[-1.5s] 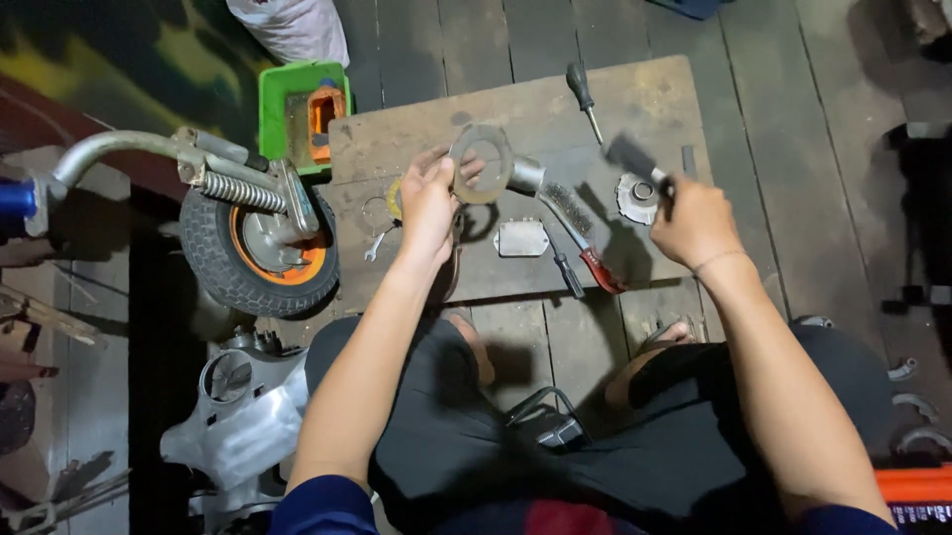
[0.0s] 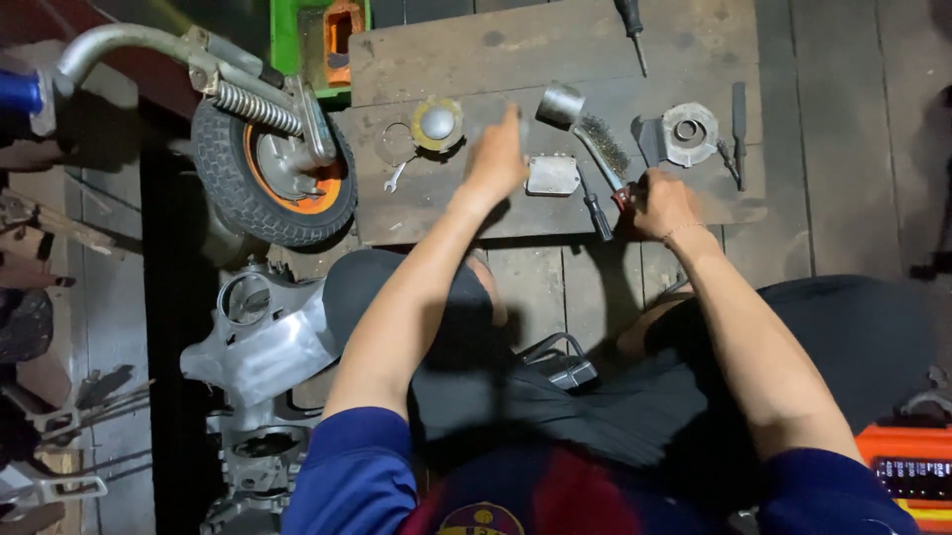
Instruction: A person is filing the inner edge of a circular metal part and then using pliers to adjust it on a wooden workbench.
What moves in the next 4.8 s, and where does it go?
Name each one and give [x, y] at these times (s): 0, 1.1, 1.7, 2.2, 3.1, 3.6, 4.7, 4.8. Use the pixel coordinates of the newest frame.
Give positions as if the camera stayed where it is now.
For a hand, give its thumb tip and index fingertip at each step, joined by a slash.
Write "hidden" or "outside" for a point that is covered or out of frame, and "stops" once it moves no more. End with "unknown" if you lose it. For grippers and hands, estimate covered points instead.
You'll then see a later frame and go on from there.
pliers with brown handles: [484, 181] [484, 181] [484, 181] [493, 175] [567, 84] [556, 76] [551, 61] [546, 57]
red-handled wire brush: [610, 168] [610, 168] [610, 168] [610, 168] [610, 168] [633, 153] stops
left hand: [525, 163]/[514, 111] [561, 193]/[577, 179] [502, 208]/[509, 191] [490, 198]/[464, 191] [505, 103]/[543, 106] [505, 95]/[538, 88] [539, 98]/[541, 95] [537, 95]/[537, 92]
right hand: [637, 211]/[647, 186] [635, 217]/[650, 193] [633, 225]/[644, 195] [630, 226]/[640, 197] [628, 220]/[646, 185] [647, 207]/[668, 173] [643, 215]/[654, 190] [645, 207]/[655, 187]

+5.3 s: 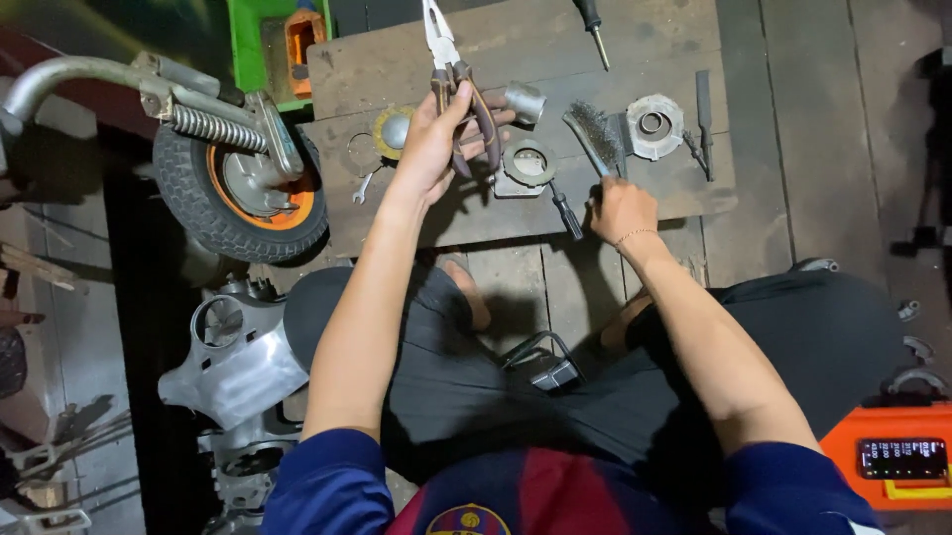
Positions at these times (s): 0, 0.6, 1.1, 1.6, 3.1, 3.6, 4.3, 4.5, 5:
black bristle brush: [619, 155] [620, 157] [622, 150] [644, 23] [584, 174] [593, 189] [608, 140] [620, 158] [611, 123]
pliers with brown handles: [451, 79] [441, 73] [432, 55] [461, 51] [469, 57] [488, 82] [493, 90] [491, 91] [511, 100]
left hand: [470, 87]/[483, 98] [455, 74]/[461, 97] [396, 55]/[470, 46] [431, 56]/[491, 35] [448, 55]/[493, 55] [496, 85]/[488, 74] [519, 104]/[511, 76] [522, 101]/[510, 83] [534, 135]/[502, 88]
right hand: [594, 201]/[605, 194] [632, 206]/[633, 192] [629, 177]/[647, 170] [665, 58]/[672, 40] [604, 188]/[594, 178] [617, 196]/[612, 182] [627, 163]/[628, 134] [634, 176]/[625, 158] [629, 144]/[626, 118]

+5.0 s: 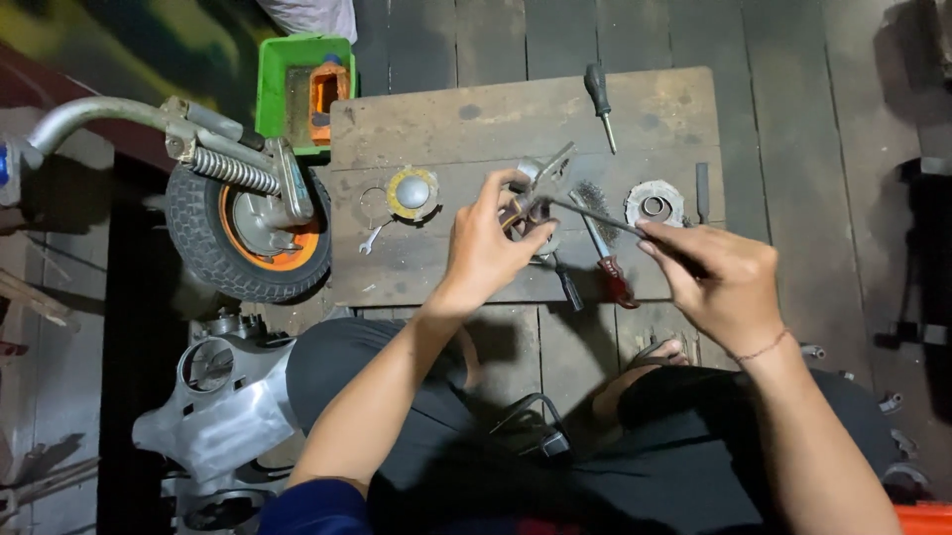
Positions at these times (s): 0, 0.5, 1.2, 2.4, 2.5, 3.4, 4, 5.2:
black bristle brush: [628, 229] [625, 216] [659, 201] [636, 212] [671, 182] [614, 229] [666, 186] [676, 189]
pliers with brown handles: [533, 193] [530, 193] [526, 193] [533, 212] [531, 214] [542, 232] [537, 226] [552, 222]
left hand: [553, 227]/[526, 182] [550, 228]/[521, 184] [547, 223]/[520, 184] [556, 224]/[550, 210] [555, 222]/[553, 209] [575, 242]/[561, 227] [542, 206]/[565, 206] [565, 242]/[564, 239]
right hand: [643, 249]/[643, 227] [646, 233]/[642, 228] [685, 215]/[676, 206] [652, 225]/[648, 219] [696, 206]/[691, 200] [633, 240]/[630, 231] [687, 208]/[682, 199] [696, 213]/[698, 206]

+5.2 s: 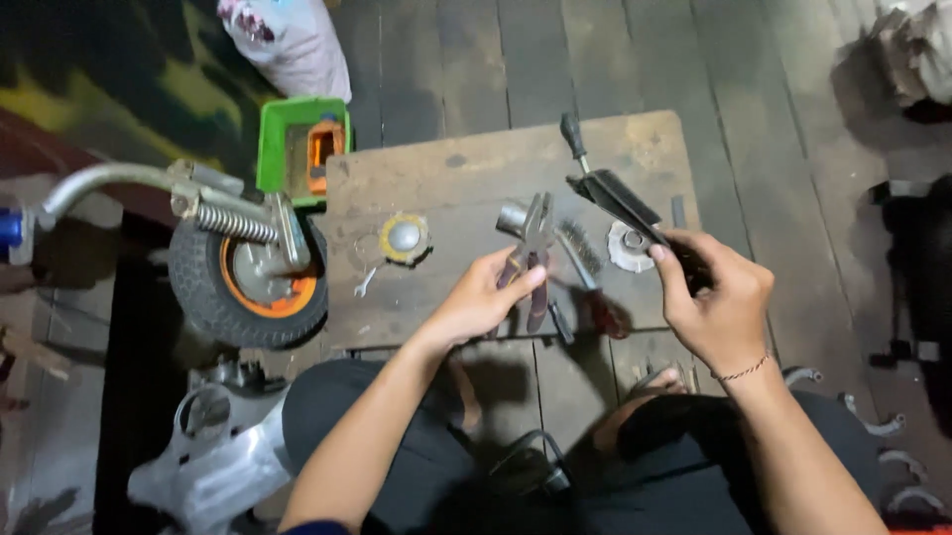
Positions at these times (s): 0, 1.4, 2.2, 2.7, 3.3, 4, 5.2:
black bristle brush: [640, 221] [605, 249] [588, 260] [585, 266] [589, 265] [592, 261] [610, 265]
pliers with brown handles: [530, 256] [512, 241] [487, 230] [487, 232] [487, 230] [493, 226] [508, 244]
left hand: [542, 274]/[542, 271] [494, 262]/[507, 213] [459, 252]/[496, 205] [446, 243]/[486, 201] [446, 238]/[484, 201] [462, 242]/[487, 203] [455, 254]/[506, 214]
right hand: [660, 242]/[661, 236] [623, 278]/[619, 270] [616, 273]/[612, 268] [607, 279]/[601, 272] [618, 278]/[610, 273] [625, 277]/[614, 270] [636, 292]/[631, 270]

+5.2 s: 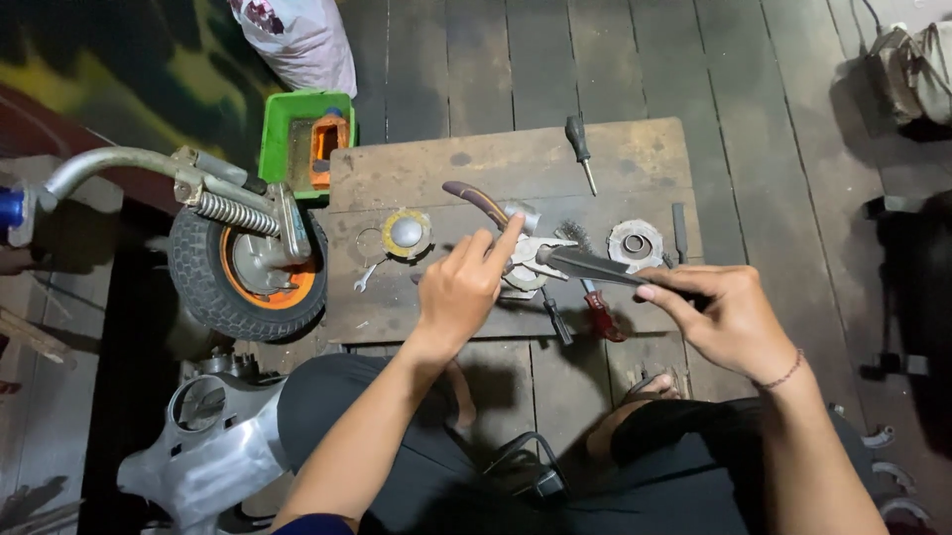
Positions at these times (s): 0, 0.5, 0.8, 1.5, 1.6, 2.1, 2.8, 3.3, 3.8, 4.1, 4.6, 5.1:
black bristle brush: [616, 270] [643, 247] [647, 243] [629, 249] [612, 259] [648, 228] [607, 249] [605, 252] [579, 264] [570, 267] [562, 277] [558, 280]
pliers with brown handles: [516, 247] [513, 244] [513, 245] [512, 242] [512, 244] [518, 245] [482, 225] [485, 229] [498, 232] [500, 237] stops
left hand: [463, 255]/[516, 217] [459, 253]/[511, 213] [461, 251]/[509, 211] [460, 251]/[500, 208] [454, 253]/[502, 206] [476, 241]/[501, 216] [496, 236]/[489, 237] [485, 226]/[488, 242] [489, 224]/[501, 244] [490, 226]/[500, 254] stops
right hand: [641, 298]/[636, 276] [666, 270]/[666, 256] [667, 265]/[670, 253] [646, 273]/[647, 261] [634, 281]/[634, 267] [664, 260]/[670, 243] [629, 276]/[627, 264] [628, 273]/[624, 266] [610, 287]/[600, 272] [598, 291]/[590, 274] [589, 309]/[581, 294] [580, 310]/[576, 303]

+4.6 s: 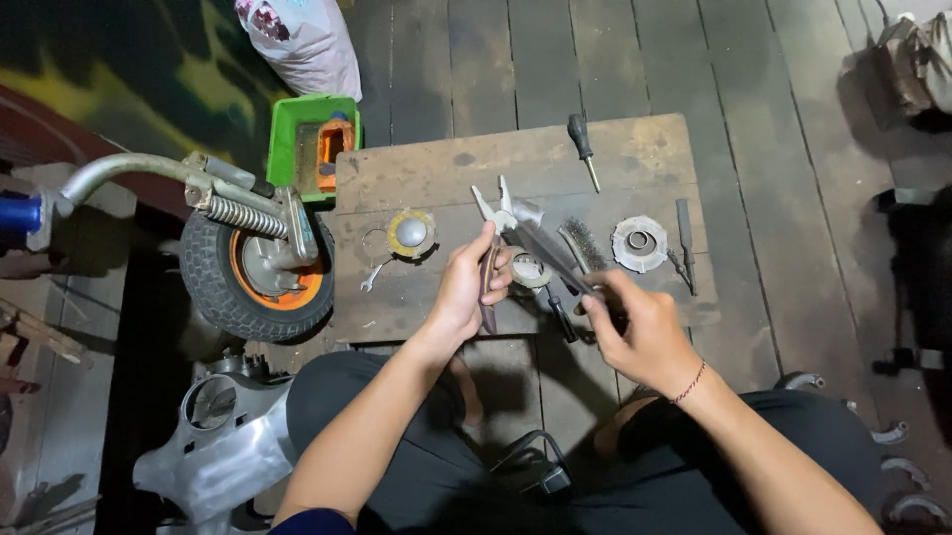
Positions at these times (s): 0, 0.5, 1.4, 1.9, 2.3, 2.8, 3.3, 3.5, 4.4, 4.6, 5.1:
black bristle brush: [565, 270] [562, 274] [582, 254] [581, 260] [559, 273] [563, 269] [559, 290] [557, 303] [603, 243] [623, 232] [576, 247]
pliers with brown handles: [506, 232] [509, 235] [503, 229] [496, 221] [494, 221] [501, 222] [498, 218] [470, 207] [506, 222] [502, 218] [497, 214]
left hand: [492, 220]/[500, 251] [495, 222]/[503, 253] [482, 211]/[497, 249] [478, 208]/[502, 227] [473, 203]/[501, 214] [483, 211]/[512, 217] [480, 211]/[512, 214] [443, 192]/[489, 187] [486, 209]/[519, 212] [480, 208]/[514, 212] [476, 204]/[507, 207]
right hand: [593, 302]/[585, 287] [584, 303]/[580, 296] [605, 283]/[594, 271] [606, 288]/[596, 276] [587, 300]/[576, 290] [587, 294]/[576, 281] [572, 306]/[561, 291] [588, 312]/[567, 304] [630, 259]/[617, 248] [647, 254]/[633, 242] [610, 265]/[600, 255]

